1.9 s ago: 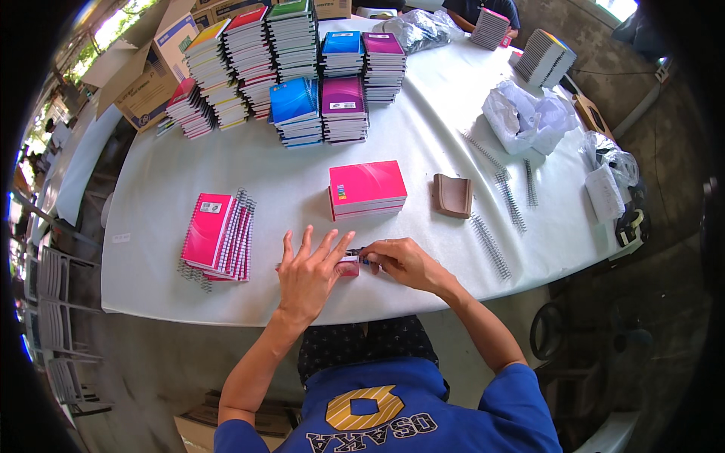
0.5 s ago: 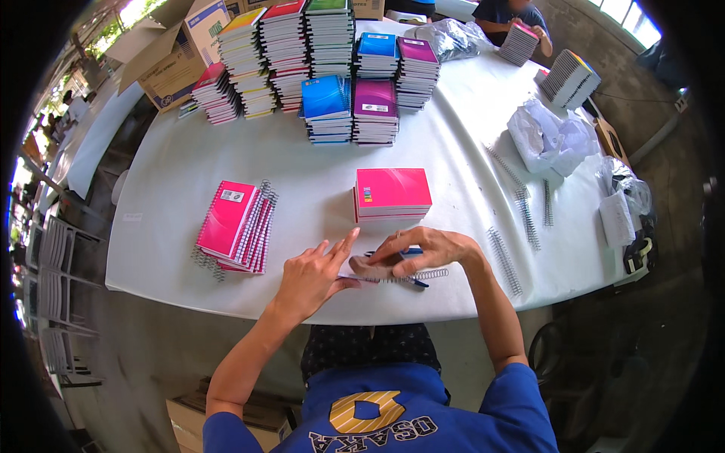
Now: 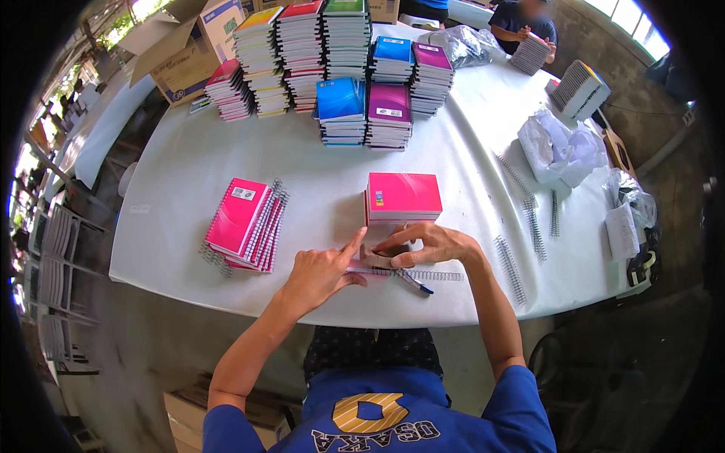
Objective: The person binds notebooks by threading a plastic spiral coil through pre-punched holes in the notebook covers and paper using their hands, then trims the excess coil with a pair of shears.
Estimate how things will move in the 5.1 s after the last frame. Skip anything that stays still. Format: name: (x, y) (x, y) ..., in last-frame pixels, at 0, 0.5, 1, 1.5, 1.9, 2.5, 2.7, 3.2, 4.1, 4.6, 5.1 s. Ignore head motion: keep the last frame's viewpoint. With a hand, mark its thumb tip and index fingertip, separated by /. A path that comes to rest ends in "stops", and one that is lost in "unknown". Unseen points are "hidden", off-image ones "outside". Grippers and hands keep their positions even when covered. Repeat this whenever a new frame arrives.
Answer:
pink notebook: (343, 268) (348, 278) (348, 278) (351, 279) (348, 279) (347, 280) (345, 274) (346, 268) (358, 267) (360, 267) (365, 267)
brown leather pad: (383, 256) (441, 242) (447, 247) (447, 247) (447, 247) (391, 266) (383, 258) (370, 255) (369, 256) (356, 247) (448, 235)
spiral coil: (417, 275) (412, 277) (396, 273) (397, 270) (405, 274) (407, 285) (404, 274) (394, 274) (388, 275) (377, 266) (367, 255)
left hand: (359, 283)/(361, 226) (358, 282)/(364, 247) (355, 276)/(367, 246) (368, 270)/(373, 238) (356, 281)/(368, 241) (353, 286)/(360, 241) (353, 281)/(355, 232) (347, 269)/(307, 212) (348, 266)/(332, 221) (347, 269)/(330, 221) (348, 265)/(354, 239)
right hand: (396, 272)/(378, 258) (426, 272)/(426, 245) (379, 273)/(378, 268) (379, 273)/(381, 266) (390, 277)/(390, 260) (409, 275)/(393, 264) (402, 264)/(386, 253) (394, 256)/(376, 249) (384, 257)/(378, 250) (369, 255)/(370, 247) (454, 256)/(456, 237)

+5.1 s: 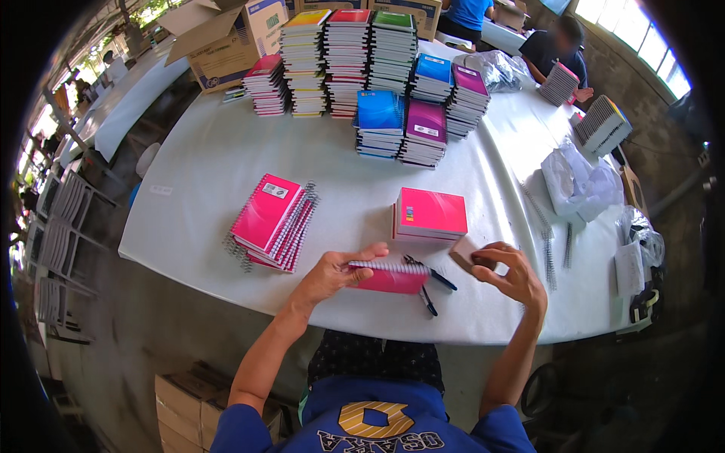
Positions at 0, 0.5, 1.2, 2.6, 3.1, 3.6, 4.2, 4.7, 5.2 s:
pink notebook: (386, 277) (369, 252) (344, 227) (263, 209) stops
pink notebook: (433, 211) (433, 211) (433, 211) (436, 204) (452, 202) (367, 296) (366, 292) stops
blue-handled shears: (428, 283) (422, 285) (393, 289) (433, 289) stops
spiral coil: (390, 266) (373, 250) (359, 229) (284, 216) stops
spiral coil: (521, 296) (521, 296) (521, 296) (521, 296) (521, 296) (521, 296) (523, 291) (519, 249) (440, 289)
spiral coil: (525, 294) (525, 294) (525, 294) (525, 294) (525, 294) (525, 294) (527, 290) (520, 240) (500, 274)
left hand: (370, 274)/(378, 249) (370, 269)/(364, 235) (331, 252)/(339, 216) (393, 231)/(393, 196) (390, 231)/(392, 193) (349, 297)/(315, 242) (400, 305)/(401, 265) (401, 292)/(400, 261) (397, 300)/(400, 264)
right hand: (473, 275)/(476, 258) (412, 295)/(416, 268) (389, 294)/(379, 277) (449, 203)/(464, 212) (466, 205)/(477, 206) (377, 303)/(389, 293) (515, 277)/(518, 267) (521, 237)/(521, 231) (412, 295)/(408, 282)

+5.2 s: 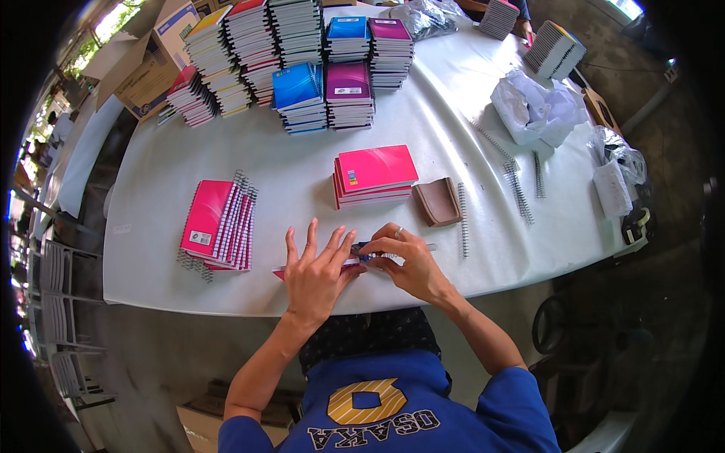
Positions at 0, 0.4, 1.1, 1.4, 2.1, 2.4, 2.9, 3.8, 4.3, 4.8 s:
blue-handled shears: (370, 253) (370, 253) (370, 253) (370, 253) (370, 253) (370, 253) (370, 253) (370, 253) (377, 253) (381, 272)
spiral coil: (397, 251) (406, 247) (407, 260) (399, 249) (384, 236) (393, 251) (395, 257) (388, 262) (375, 237) (375, 229)
left hand: (359, 271)/(352, 233) (351, 271)/(352, 230) (361, 279)/(363, 249) (355, 268)/(360, 234) (348, 264)/(352, 239) (349, 259)/(352, 232) (348, 264)/(352, 246) (345, 259)/(350, 224) (348, 260)/(349, 234) (343, 259)/(348, 216)
right hand: (370, 263)/(362, 251) (380, 261)/(372, 247) (376, 272)/(372, 262) (372, 269)/(365, 257) (362, 257)/(358, 251) (364, 256)/(358, 241) (367, 259)/(360, 248) (361, 265)/(357, 254) (373, 284)/(378, 268) (378, 283)/(394, 258)

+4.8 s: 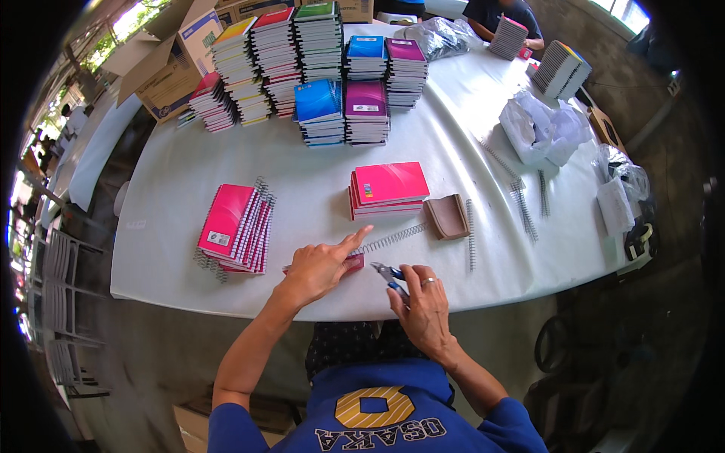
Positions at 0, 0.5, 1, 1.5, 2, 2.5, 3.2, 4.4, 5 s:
pink notebook: (325, 266) (322, 268) (325, 269) (329, 275) (327, 275) (332, 270) (321, 279) (329, 276) (331, 285)
brown leather pad: (447, 216) (447, 216) (447, 216) (447, 220) (364, 256) (369, 246) (387, 241) (388, 237) (386, 248)
blue-handled shears: (393, 280) (372, 277) (406, 260) (431, 270) stops
spiral coil: (387, 240) (385, 244) (391, 245) (398, 276) (391, 270) (380, 256) (384, 278) (379, 273) (380, 294)
left hand: (355, 268)/(362, 227) (345, 268)/(350, 227) (353, 271)/(361, 228) (362, 294)/(373, 245) (341, 282)/(335, 225) (343, 273)/(340, 224) (339, 288)/(351, 252) (345, 280)/(350, 259) (346, 298)/(360, 265)
right hand: (388, 292)/(404, 268) (370, 287)/(383, 261) (400, 269)/(415, 270) (461, 240)/(444, 217) (376, 263)/(358, 252) (388, 247)/(363, 238) (400, 262)/(388, 235) (365, 272)/(359, 261) (396, 266)/(384, 237)

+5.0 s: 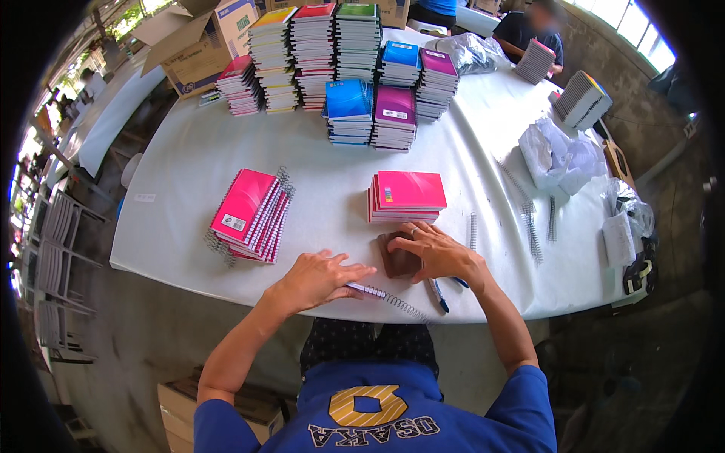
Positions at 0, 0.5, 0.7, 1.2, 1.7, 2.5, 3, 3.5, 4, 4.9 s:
pink notebook: (340, 283) (349, 281) (349, 280) (347, 274) (349, 256) (348, 269) (354, 261) (365, 260) (349, 249) (357, 248)
brown leather pad: (399, 254) (384, 259) (382, 263) (375, 271) (378, 249) (373, 260) (372, 249) (363, 240) (430, 157) (428, 161)
blue-handled shears: (443, 287) (443, 287) (443, 287) (443, 287) (443, 287) (443, 287) (443, 287) (443, 287) (443, 287) (379, 299)
spiral coil: (386, 298) (409, 282) (399, 286) (388, 280) (389, 261) (380, 276) (377, 265) (368, 256) (347, 237) (370, 251)
left hand: (353, 298)/(371, 267) (350, 285)/(359, 248) (353, 287)/(360, 253) (348, 285)/(350, 231) (339, 269)/(350, 236) (346, 275)/(321, 216) (351, 264)/(330, 211) (350, 262)/(325, 209) (334, 250)/(337, 231) (353, 274)/(353, 239)
right hand: (405, 272)/(397, 243) (390, 265)/(379, 253) (387, 272)/(372, 262) (386, 272)/(366, 262) (384, 253)/(374, 244) (387, 260)/(363, 251) (376, 249)/(362, 240) (366, 245)/(360, 236) (424, 244)/(434, 224) (376, 302)/(374, 286)

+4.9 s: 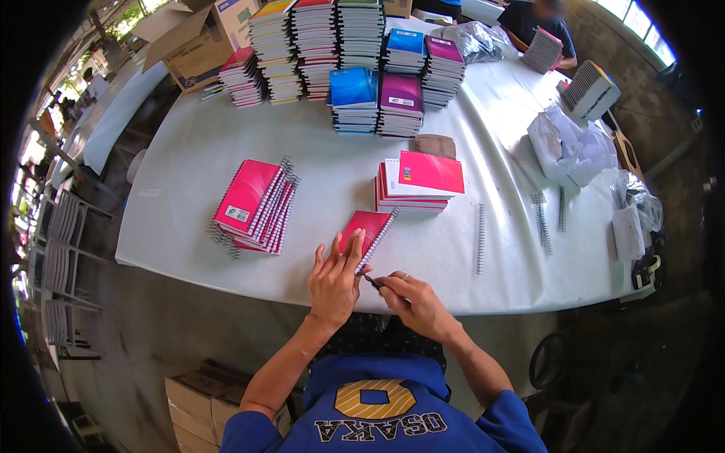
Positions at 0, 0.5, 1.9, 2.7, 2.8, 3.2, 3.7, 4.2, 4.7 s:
pink notebook: (365, 238) (246, 172) (248, 188) stops
pink notebook: (429, 172) (429, 172) (423, 179) (358, 252) stops
blue-handled shears: (386, 290) (405, 255) (422, 258) stops
spiral coil: (377, 240) (242, 166) (229, 184) stops
spiral coil: (480, 238) (480, 238) (480, 238) (480, 238) (480, 238) (496, 226) (479, 218) (474, 227) (440, 245)
left hand: (361, 265)/(359, 229) (240, 194)/(225, 155) (357, 202)/(343, 159) (364, 260)/(330, 205) (388, 266)/(385, 211) (383, 262)/(387, 222) (390, 263)/(388, 224) (370, 261)/(379, 220) (368, 255)/(386, 222)
right hand: (383, 294)/(382, 277) (401, 260)/(403, 235) (438, 180)/(447, 183) (384, 273)/(377, 252) (385, 273)/(377, 250) (474, 223)/(480, 211) (496, 238)/(504, 233) (456, 232)/(456, 225) (408, 255)/(403, 243)

